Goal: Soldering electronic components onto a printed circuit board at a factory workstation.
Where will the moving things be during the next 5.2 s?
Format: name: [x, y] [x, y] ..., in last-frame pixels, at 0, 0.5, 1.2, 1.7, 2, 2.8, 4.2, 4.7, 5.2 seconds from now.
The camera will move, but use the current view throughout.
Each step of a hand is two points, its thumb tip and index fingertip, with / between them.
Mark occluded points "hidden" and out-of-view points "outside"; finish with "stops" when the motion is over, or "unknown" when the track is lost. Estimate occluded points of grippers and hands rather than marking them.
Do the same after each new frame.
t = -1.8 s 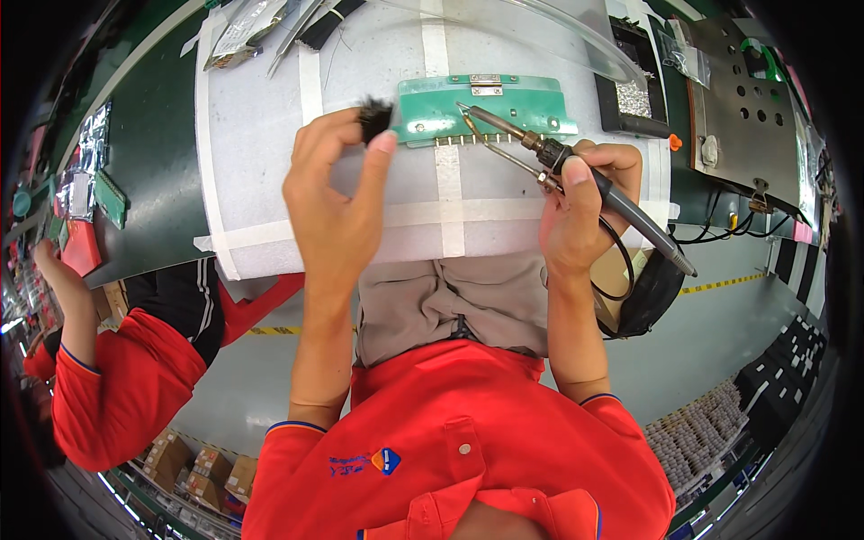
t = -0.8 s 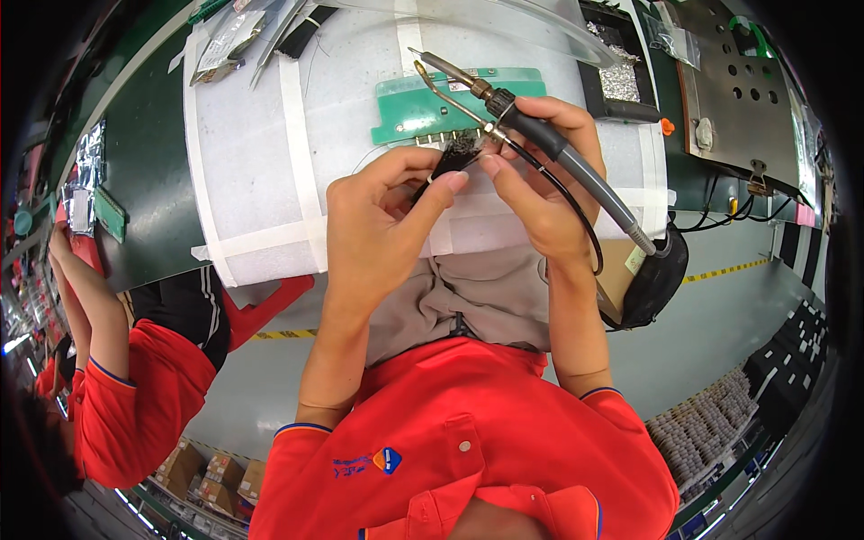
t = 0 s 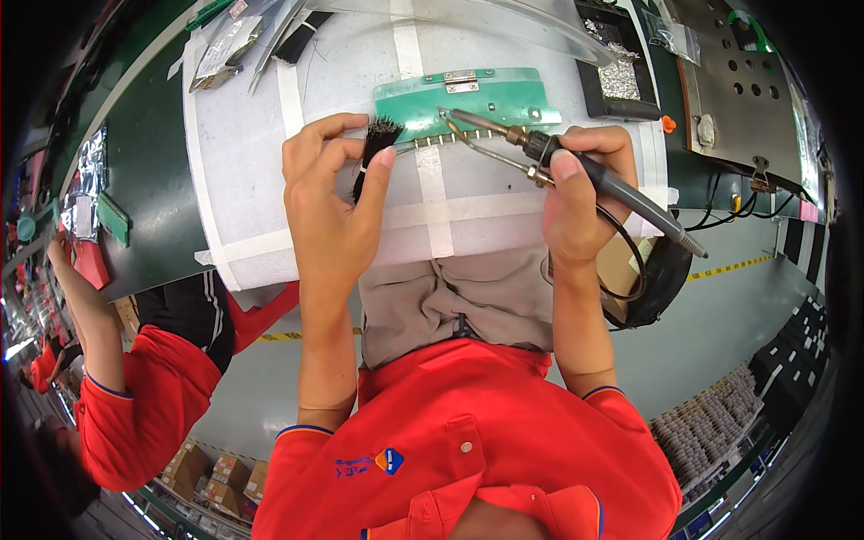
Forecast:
soldering iron with solder feed tube: [574, 165] [566, 177] [565, 176] [580, 178] [578, 177] [568, 173] [582, 181] [579, 180] [587, 166]
bundle of short black wires: [371, 155] [368, 158] [368, 157] [313, 149] [383, 151] [384, 150] [405, 144] [405, 144] [387, 139]
left hand: [385, 156]/[371, 157] [381, 157]/[368, 162] [379, 157]/[366, 161] [334, 159]/[321, 163] [397, 150]/[380, 155] [394, 147]/[374, 150] [413, 142]/[399, 151] [413, 143]/[396, 153] [402, 137]/[383, 145]
right hand: [551, 152]/[567, 133] [540, 160]/[562, 159] [536, 165]/[558, 162] [565, 168]/[583, 166] [568, 168]/[585, 169] [552, 155]/[570, 159] [565, 160]/[585, 167] [557, 156]/[581, 166] [576, 150]/[595, 150]

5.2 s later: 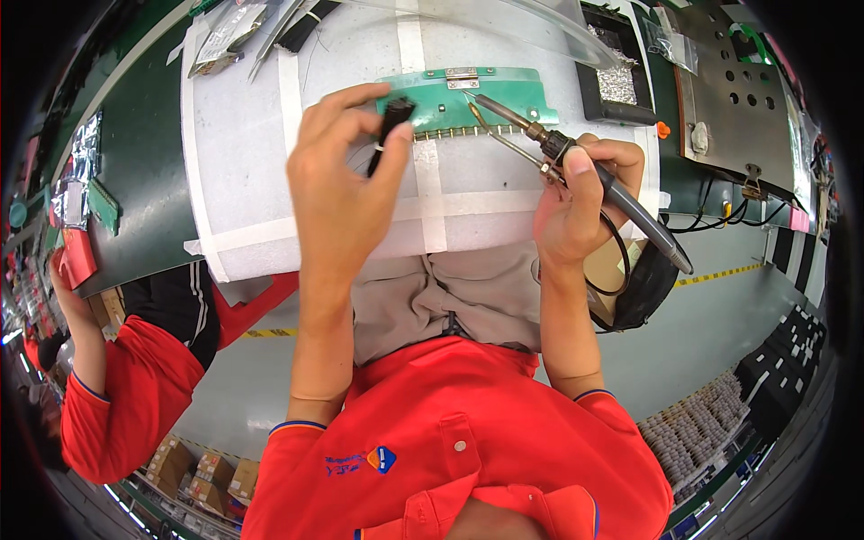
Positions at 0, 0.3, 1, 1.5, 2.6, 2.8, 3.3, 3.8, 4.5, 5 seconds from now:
soldering iron with solder feed tube: [585, 166] [567, 147] [555, 124] [570, 132] [587, 180] [593, 178] [604, 185] [603, 184] [599, 181] [608, 182]
bundle of short black wires: [387, 131] [410, 143] [448, 143] [420, 146] [418, 137] [417, 137] [423, 142] [438, 138] [437, 139] [356, 120]
left hand: [402, 130]/[383, 137] [413, 159]/[390, 159] [465, 161]/[441, 167] [436, 146]/[421, 144] [435, 135]/[419, 140] [429, 134]/[414, 140] [434, 139]/[412, 142] [448, 138]/[427, 145] [445, 139]/[425, 146] [383, 131]/[365, 135]
right hand: [574, 150]/[592, 151] [527, 151]/[558, 116] [495, 157]/[543, 94] [520, 149]/[566, 105] [566, 169]/[588, 168] [577, 170]/[597, 169] [599, 177]/[612, 172] [590, 172]/[607, 175] [583, 165]/[600, 168] [598, 169]/[613, 170]

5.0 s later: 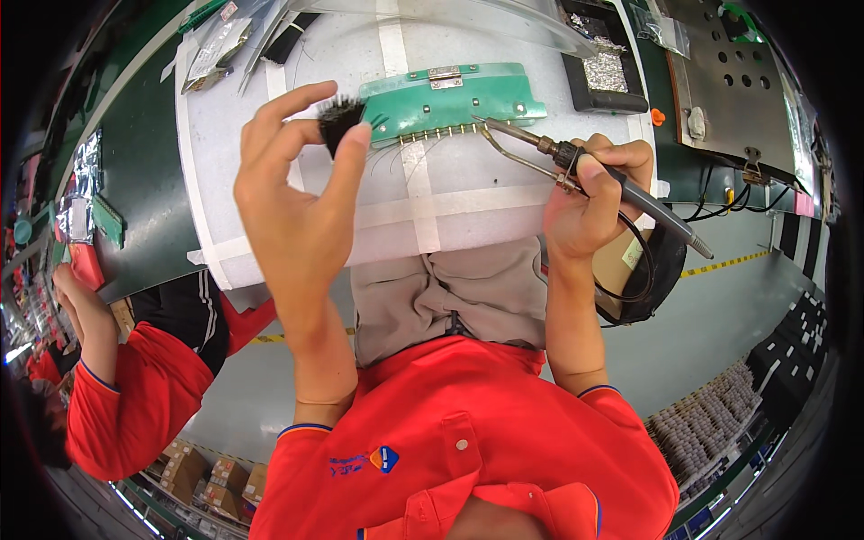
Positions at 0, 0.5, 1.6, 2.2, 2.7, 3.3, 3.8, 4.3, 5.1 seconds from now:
soldering iron with solder feed tube: [599, 173] [609, 171] [602, 168] [619, 171] [615, 169] [610, 168] [621, 173] stops
bundle of short black wires: [339, 128] [436, 137] [434, 135] [424, 144] [447, 129] [446, 129] [396, 114] [464, 127] hidden
left hand: [367, 137]/[349, 142] [450, 138]/[429, 143] [448, 135]/[429, 139] [435, 142]/[416, 137] [456, 127]/[433, 135] [456, 127]/[433, 135] [418, 120]/[394, 124] [476, 131]/[457, 132] unknown
right hand: [588, 160]/[604, 160] [600, 161]/[615, 160] [592, 159]/[606, 160] [611, 161]/[624, 161] [600, 159]/[617, 159] [597, 158]/[613, 158] [611, 164]/[626, 163] stops

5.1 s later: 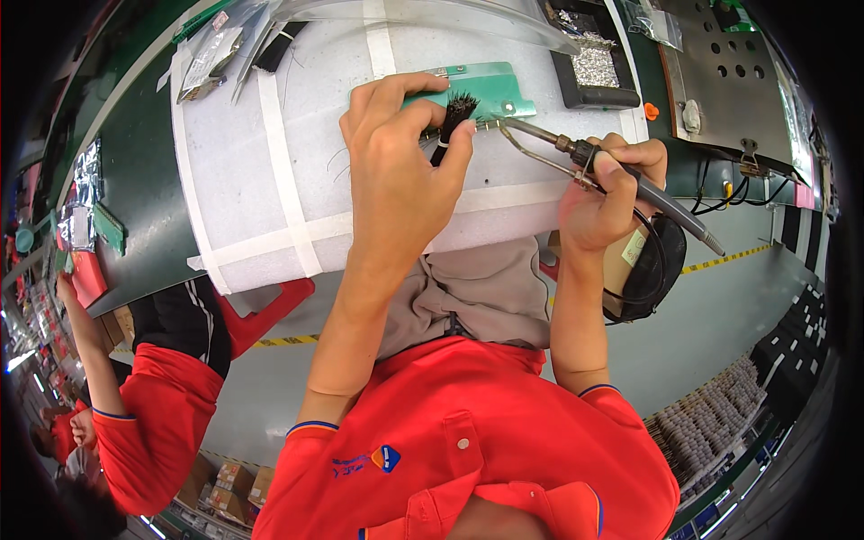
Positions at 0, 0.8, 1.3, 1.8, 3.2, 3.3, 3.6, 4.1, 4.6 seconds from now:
soldering iron with solder feed tube: [614, 169] [588, 141] [605, 172] [603, 170] [622, 164] [621, 162] stops
bundle of short black wires: hidden [425, 150] [442, 139] [444, 138] [281, 149] [266, 151] [138, 193] [81, 206] [391, 120]
green hinged soldering fixture: [436, 101] [418, 109] [420, 111] [420, 111] [396, 121] [382, 122] [223, 160] [133, 191] [133, 191]
right hand: [603, 156]/[618, 157] [569, 138]/[585, 121] [596, 161]/[609, 162] [589, 156]/[605, 160] [629, 151]/[632, 157] [628, 150]/[631, 156] [627, 145]/[628, 153] [617, 148]/[627, 146] [623, 151]/[630, 151]

